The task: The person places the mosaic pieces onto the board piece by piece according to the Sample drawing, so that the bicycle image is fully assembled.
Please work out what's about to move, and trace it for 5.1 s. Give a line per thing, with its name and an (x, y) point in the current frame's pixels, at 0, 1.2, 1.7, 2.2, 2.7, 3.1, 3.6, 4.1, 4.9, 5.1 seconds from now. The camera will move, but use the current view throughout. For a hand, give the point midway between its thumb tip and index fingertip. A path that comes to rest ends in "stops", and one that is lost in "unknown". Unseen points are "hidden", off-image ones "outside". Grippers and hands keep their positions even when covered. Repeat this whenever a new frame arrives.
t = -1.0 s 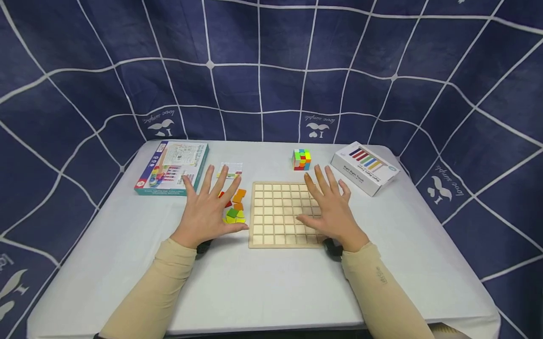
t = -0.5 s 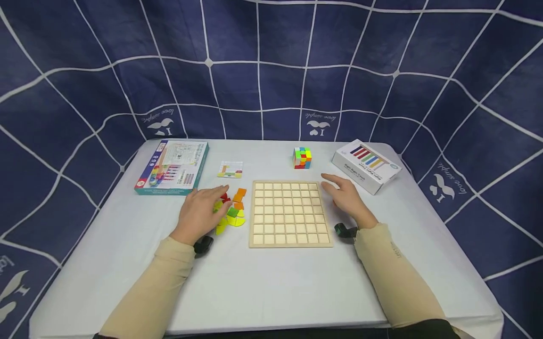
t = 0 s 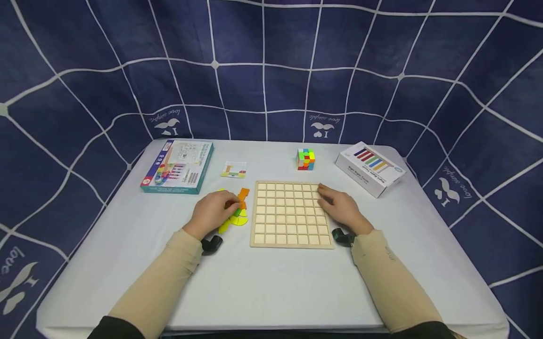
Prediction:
orange square mosaic tile: (243, 205) (244, 205) (253, 199) (270, 201) stops
left hand: (236, 207) (242, 208) (252, 200) (269, 204) (270, 205) (270, 205) (268, 204) (231, 188) (219, 196) (219, 198)

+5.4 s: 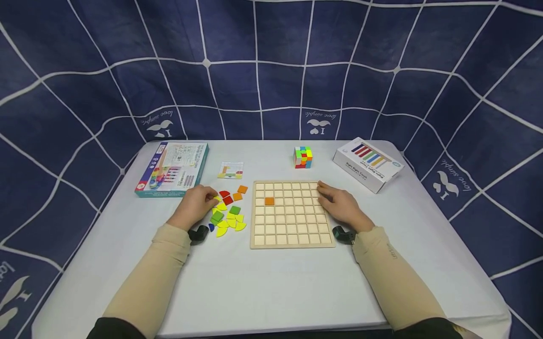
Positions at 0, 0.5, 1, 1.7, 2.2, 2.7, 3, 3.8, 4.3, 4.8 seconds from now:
small yellow mosaic tile: (218, 198) (220, 199) (233, 194) (280, 202) (283, 202) (282, 202) stops
left hand: (213, 201) (214, 201) (228, 198) (277, 204) (279, 204) (275, 206) (278, 205) (223, 202) (233, 198) (233, 199)

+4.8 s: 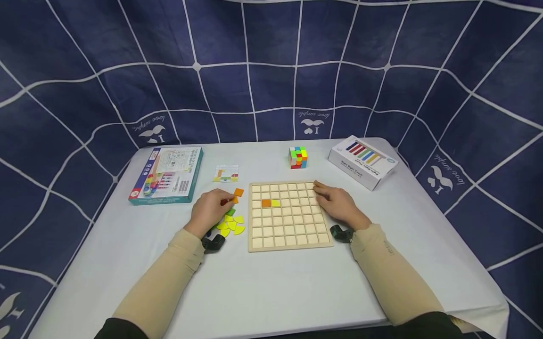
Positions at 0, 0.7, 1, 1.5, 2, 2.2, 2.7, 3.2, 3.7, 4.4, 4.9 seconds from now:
orange square mosaic tile: (235, 200) (266, 214) (268, 216) (267, 212) stops
orange square mosaic tile: (238, 192) (238, 192) (238, 192) (238, 192) (238, 192) (239, 192) (240, 192) (242, 196) (241, 196) (247, 199) (269, 224)
left hand: (229, 202) (262, 218) (264, 220) (263, 217) (262, 215) (253, 204) (239, 197) (241, 198) (239, 198) (245, 202) (264, 230)

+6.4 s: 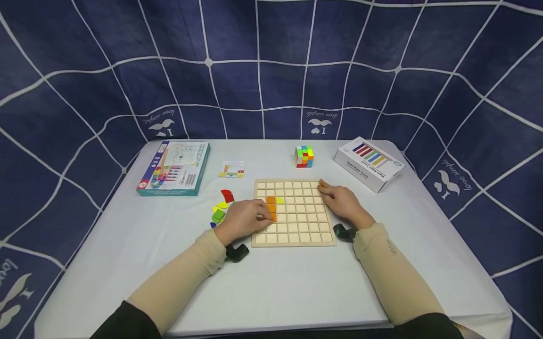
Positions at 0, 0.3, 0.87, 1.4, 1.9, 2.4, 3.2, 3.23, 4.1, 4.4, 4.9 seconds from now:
yellow curved mosaic tile: (243, 225) (243, 225) (244, 224) (247, 230) (245, 232) (243, 228) (262, 228) stops
left hand: (268, 224) (242, 199) (239, 228) (242, 236) (242, 236) (241, 233) (257, 233) (257, 233) (240, 216) (243, 220) (244, 224)

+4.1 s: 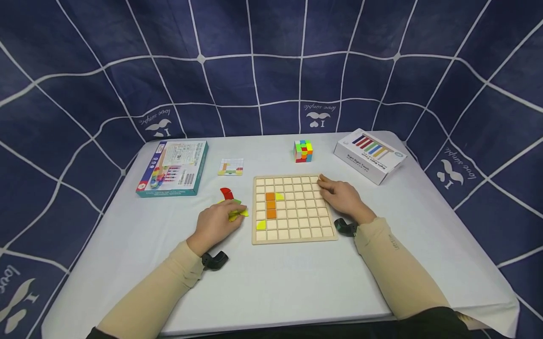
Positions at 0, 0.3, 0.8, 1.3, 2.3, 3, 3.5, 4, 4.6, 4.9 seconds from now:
yellow curved mosaic tile: (244, 213) (246, 216) (247, 216) (248, 220) (254, 216) (272, 225) stops
left hand: (239, 215) (242, 218) (244, 222) (245, 223) (250, 221) (269, 231) stops

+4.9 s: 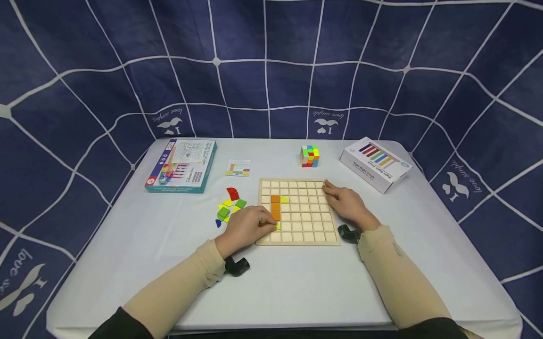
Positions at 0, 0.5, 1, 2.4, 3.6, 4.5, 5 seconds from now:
yellow curved mosaic tile: hidden hidden hidden (243, 219) (261, 234) (267, 235) (265, 235)
left hand: (273, 230) (273, 230) (248, 210) (242, 224) (259, 239) (260, 243) (245, 212)

